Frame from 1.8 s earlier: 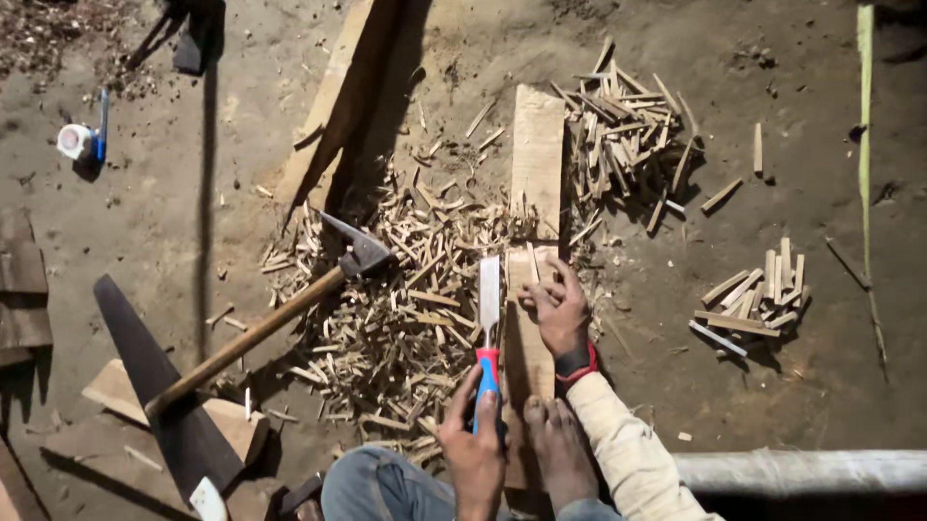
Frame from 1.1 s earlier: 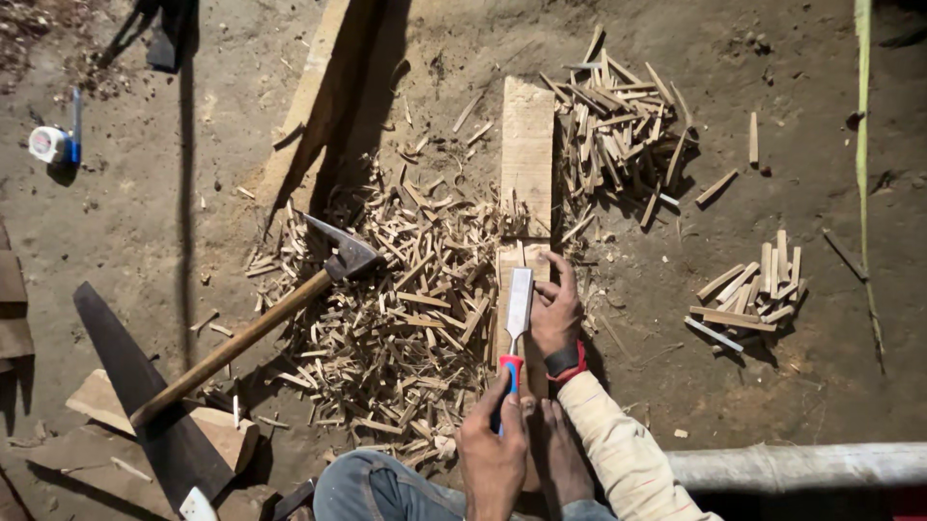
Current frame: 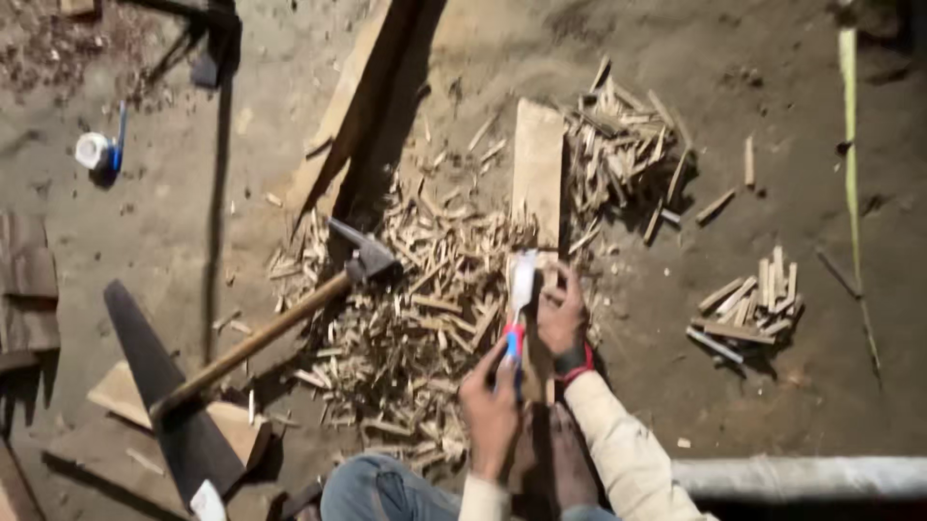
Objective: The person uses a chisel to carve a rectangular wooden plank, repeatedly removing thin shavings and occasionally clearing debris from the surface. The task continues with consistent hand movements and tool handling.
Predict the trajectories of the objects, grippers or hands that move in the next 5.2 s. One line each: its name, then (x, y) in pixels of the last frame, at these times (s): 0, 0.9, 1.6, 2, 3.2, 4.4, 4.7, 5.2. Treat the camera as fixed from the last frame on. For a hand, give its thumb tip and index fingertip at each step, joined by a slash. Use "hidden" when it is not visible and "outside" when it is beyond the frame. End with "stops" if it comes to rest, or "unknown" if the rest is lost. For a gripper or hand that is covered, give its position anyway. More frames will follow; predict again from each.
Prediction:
chisel with blue and red handle: (517, 321) (506, 362) (520, 349) (520, 346) (516, 354) (521, 317) (457, 363) (492, 366)
left hand: (508, 351)/(503, 330) (506, 410)/(496, 381) (522, 389)/(514, 365) (520, 388)/(513, 366) (513, 390)/(510, 368) (517, 352)/(513, 332) (474, 417)/(444, 378) (505, 423)/(482, 383)
right hand: (538, 286)/(555, 258) (537, 295)/(545, 273) (535, 301)/(566, 267) (533, 302)/(563, 269) (529, 299)/(563, 268) (536, 297)/(558, 263) (534, 291)/(539, 271) (533, 296)/(540, 270)

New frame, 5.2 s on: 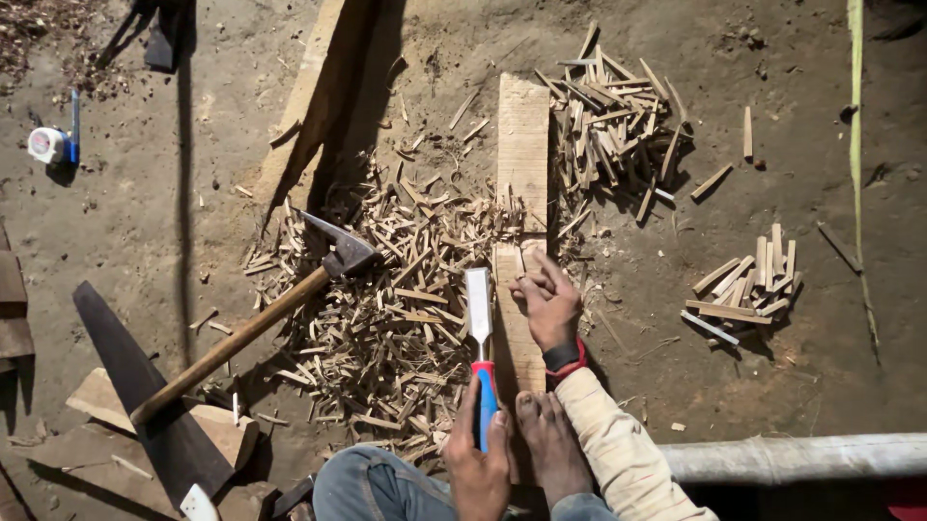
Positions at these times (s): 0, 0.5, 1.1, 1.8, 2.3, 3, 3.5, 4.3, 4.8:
chisel with blue and red handle: (482, 357) (507, 364) (508, 308) (505, 362) (509, 304) (482, 347) (496, 381) stops
left hand: (496, 415)/(473, 375) (509, 422)/(499, 391) (506, 365)/(500, 343) (502, 408)/(493, 384) (502, 353)/(495, 336) (485, 401)/(477, 374) (502, 430)/(488, 401) (506, 416)/(492, 389) (502, 416)/(487, 391)
right hand: (524, 282)/(531, 254) (524, 282)/(552, 248) (526, 281)/(548, 251) (521, 281)/(543, 255) (531, 268)/(549, 243) (538, 275)/(545, 258) (552, 274)/(549, 264) (610, 224)/(612, 206) (729, 280)/(742, 267)

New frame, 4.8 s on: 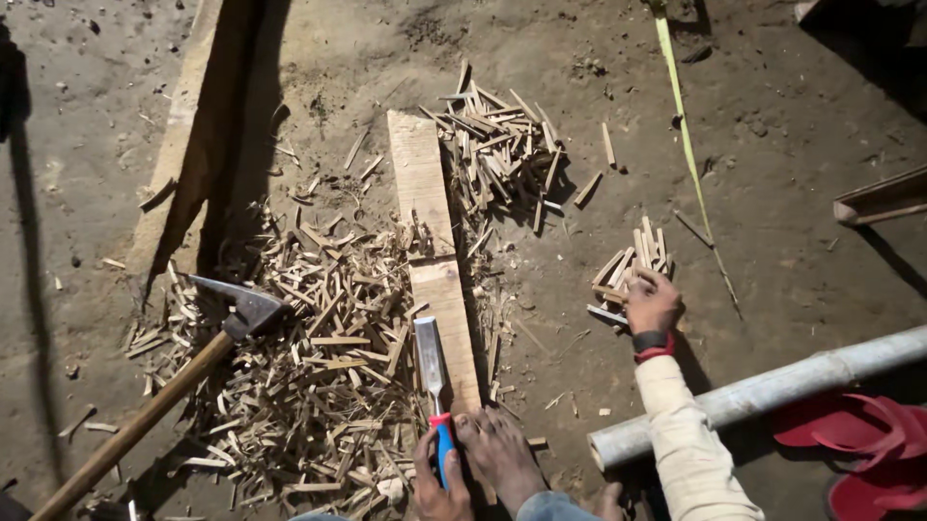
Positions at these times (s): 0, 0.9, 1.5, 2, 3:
chisel with blue and red handle: (437, 407) (447, 407) (447, 406) (425, 410) (449, 384)
small square wooden stick: (639, 275) (465, 271) (413, 280) (449, 279) (444, 281)
left hand: (450, 446)/(430, 424) (459, 444)/(437, 421) (456, 444)/(437, 418) (440, 454)/(420, 428) (459, 437)/(442, 407)
right hand: (623, 270)/(631, 257) (470, 286)/(472, 276) (430, 291)/(432, 288) (453, 310)/(450, 288) (453, 310)/(474, 266)

